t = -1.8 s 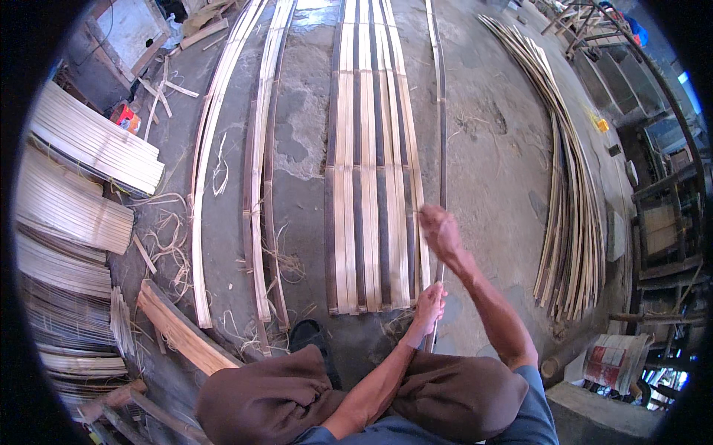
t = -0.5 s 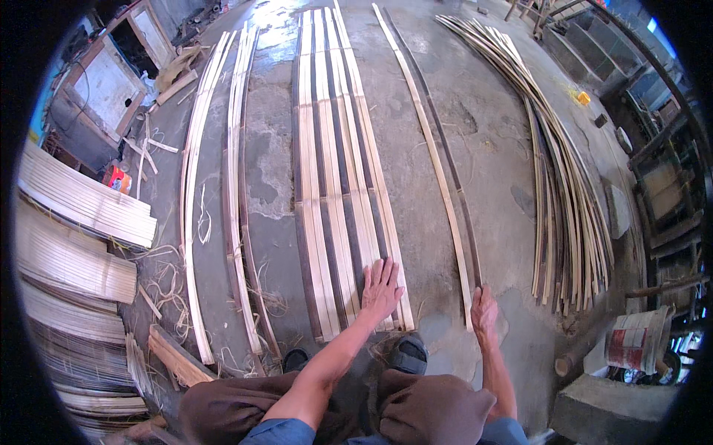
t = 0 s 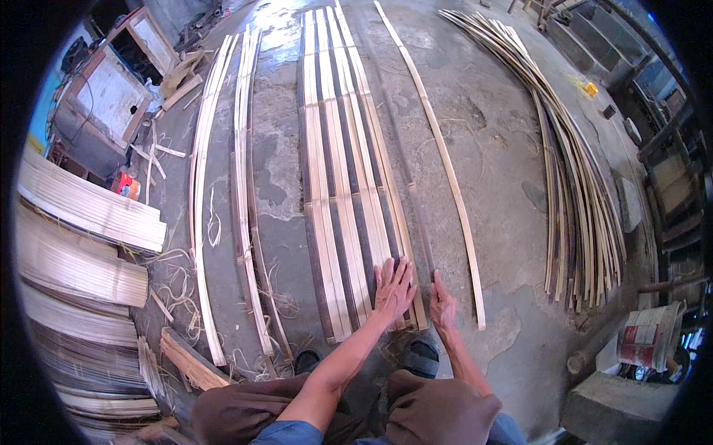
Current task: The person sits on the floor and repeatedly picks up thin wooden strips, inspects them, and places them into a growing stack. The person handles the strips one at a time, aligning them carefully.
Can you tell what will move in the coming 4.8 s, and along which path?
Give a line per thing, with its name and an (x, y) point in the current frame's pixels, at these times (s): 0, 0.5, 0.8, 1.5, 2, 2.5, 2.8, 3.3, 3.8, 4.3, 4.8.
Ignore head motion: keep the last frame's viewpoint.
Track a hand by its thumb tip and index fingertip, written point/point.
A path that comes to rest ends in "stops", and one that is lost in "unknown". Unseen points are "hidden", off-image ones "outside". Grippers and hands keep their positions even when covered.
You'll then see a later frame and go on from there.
dark bamboo strip: (411, 184) (401, 187) (403, 189) (406, 209) (408, 210) (408, 209) (408, 211) (407, 211) (407, 209) (410, 209) (404, 212)
right hand: (432, 287)/(437, 273) (424, 288)/(429, 272) (422, 288)/(427, 271) (425, 285)/(428, 269) (427, 283)/(429, 278) (424, 307)/(431, 287) (426, 329)/(428, 312) (420, 330)/(425, 311) (417, 328)/(424, 311) (432, 308)/(434, 305) (421, 309)/(421, 309)

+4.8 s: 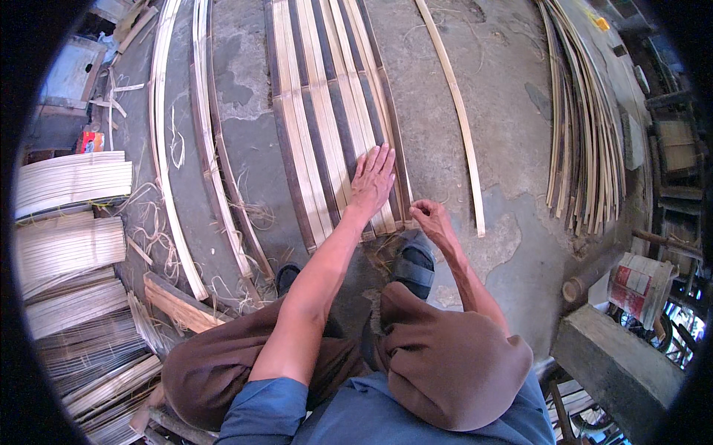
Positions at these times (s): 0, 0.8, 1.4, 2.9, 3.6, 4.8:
dark bamboo strip: (389, 98) (386, 81) (376, 69) stops
pale bamboo strip: (459, 102) (459, 102) (445, 59) (392, 71) (389, 72) (381, 61)
pale bamboo strip: hidden hidden hidden (444, 64) (444, 64) (404, 69)
left hand: (391, 177)/(390, 148) (404, 188)/(398, 159) (416, 188)/(408, 158) (414, 190)/(410, 161) (412, 192)/(418, 167) (419, 193)/(418, 166)
right hand: (411, 210)/(411, 210) (418, 202)/(424, 184) (467, 192)/(479, 182) (426, 193)/(429, 177) (423, 186)/(428, 171) (434, 180)/(438, 167)

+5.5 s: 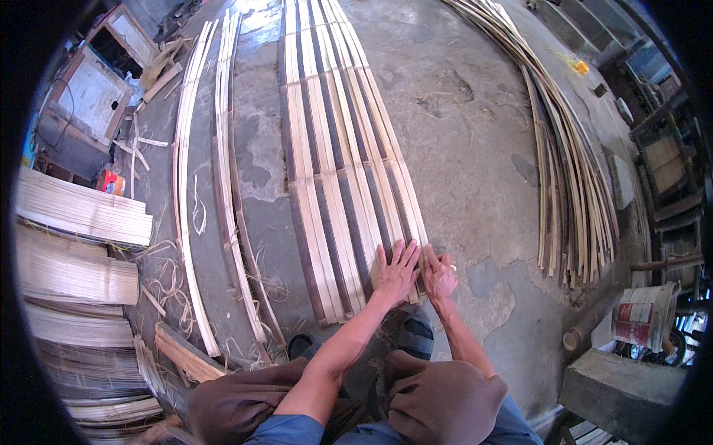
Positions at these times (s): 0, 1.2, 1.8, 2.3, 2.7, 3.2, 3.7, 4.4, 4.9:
pale bamboo strip: (402, 161) (345, 164) stops
tied bundle of bamboo strips: (224, 172) (224, 172) (233, 244) (220, 229) (230, 231) (226, 228) (227, 225) (236, 234) (233, 236)
tied bundle of bamboo strips: (184, 172) (184, 172) (184, 172) (184, 172) (184, 172) (184, 172) (189, 250) (193, 260) (202, 254)
left hand: (417, 271)/(418, 247) (244, 298)/(236, 299) (262, 301)/(261, 303) (236, 283)/(240, 281) (249, 276)/(272, 277) (246, 290)/(241, 283) (239, 316)/(224, 314) (230, 305)/(247, 312) (248, 298)/(260, 306)
right hand: (426, 261)/(429, 247) (433, 219)/(426, 212) (279, 326)/(284, 322) (269, 326)/(275, 325) (278, 317)/(274, 329) (278, 324)/(283, 329) (282, 322)/(286, 325) (284, 322)/(292, 328) (275, 327)/(282, 335)

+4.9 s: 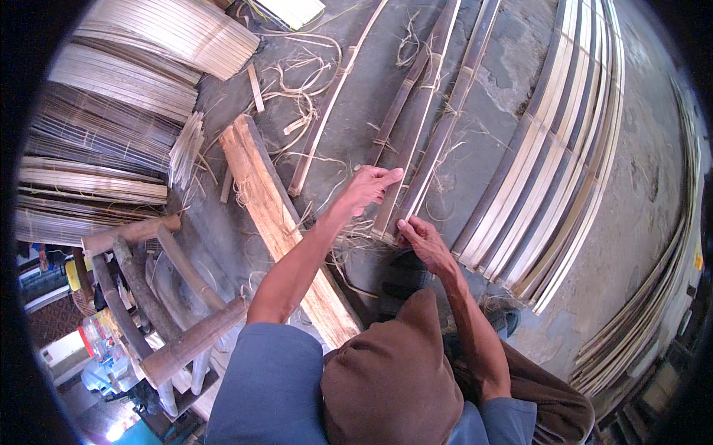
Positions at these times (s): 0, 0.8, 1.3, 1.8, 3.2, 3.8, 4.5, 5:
tied bundle of bamboo strips: (455, 106) (452, 105) (453, 110) (458, 112) (505, 63) stops
tied bundle of bamboo strips: (427, 95) (418, 94) (430, 90) (442, 103) (607, 12) stops
bundle of dark-skinned bamboo strips: (338, 83) (338, 71) (409, 89) (410, 94) (461, 47) outside (509, 70) outside
left hand: (401, 172)/(399, 187) (308, 163)/(292, 155) (385, 181)/(381, 186) (385, 187)/(384, 187) (411, 200)/(407, 201) (436, 217)/(435, 217) (383, 212)/(394, 214) (308, 156)/(286, 134)
right hand: (401, 222)/(396, 232) (389, 227)/(391, 220) (388, 227)/(389, 221) (391, 226)/(393, 220) (425, 139)/(421, 141) (460, 134)/(439, 143) (465, 130)/(447, 136) (407, 49)/(385, 53)

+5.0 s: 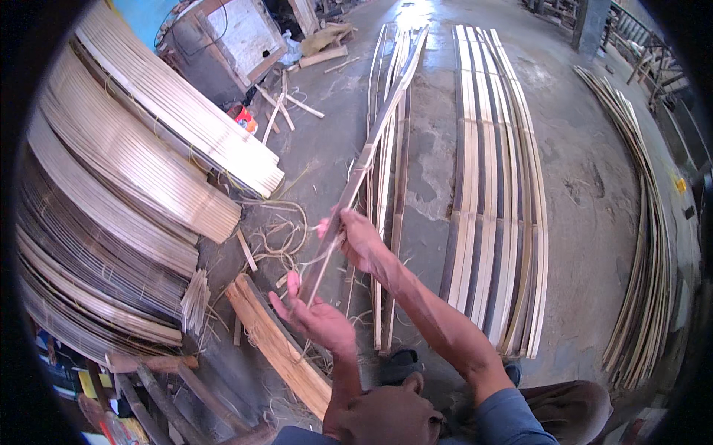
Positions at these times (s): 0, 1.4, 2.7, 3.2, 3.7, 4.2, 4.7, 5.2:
bundle of dark-skinned bamboo strips: (368, 156) (379, 192) (379, 202) (381, 203) (388, 198) (274, 241) (206, 357) (373, 204)
left hand: (298, 298)/(281, 285) (236, 285)/(233, 270) (316, 288)/(309, 283) (352, 298)/(354, 314) (350, 363)/(356, 372) (355, 362)/(361, 364) (347, 364)/(355, 366) (334, 366)/(343, 367)
right hand: (346, 209)/(333, 215) (285, 260)/(299, 281) (301, 362)/(309, 361) (363, 332)/(363, 328) (385, 192)/(367, 206) (271, 273)/(277, 279) (217, 368)/(211, 344) (359, 225)/(358, 245)

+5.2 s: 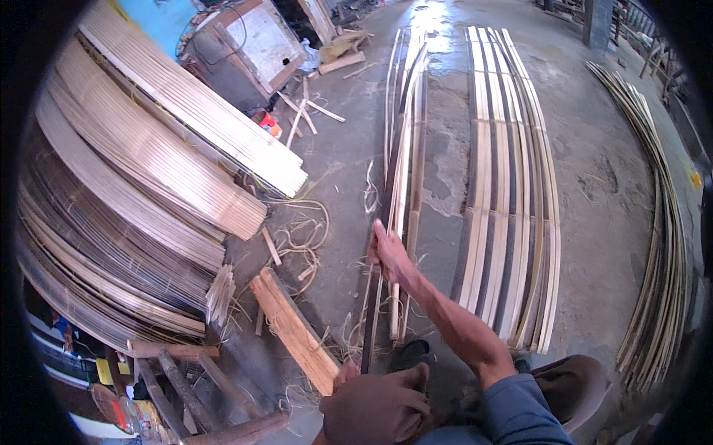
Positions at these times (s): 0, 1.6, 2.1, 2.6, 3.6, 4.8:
bundle of dark-skinned bamboo strips: (388, 200) (343, 243) (322, 244) (388, 219) (363, 248) (414, 210)
left hand: (351, 355)/(360, 357) (382, 345)/(387, 356) (378, 342)/(385, 349) (382, 313)/(388, 321) (396, 334)/(403, 337) (394, 352)/(398, 365)
right hand: (374, 219)/(373, 238) (324, 218)/(336, 243) (296, 224)/(308, 245) (380, 269)/(377, 290) (328, 260)/(339, 276) (418, 205)/(402, 219)

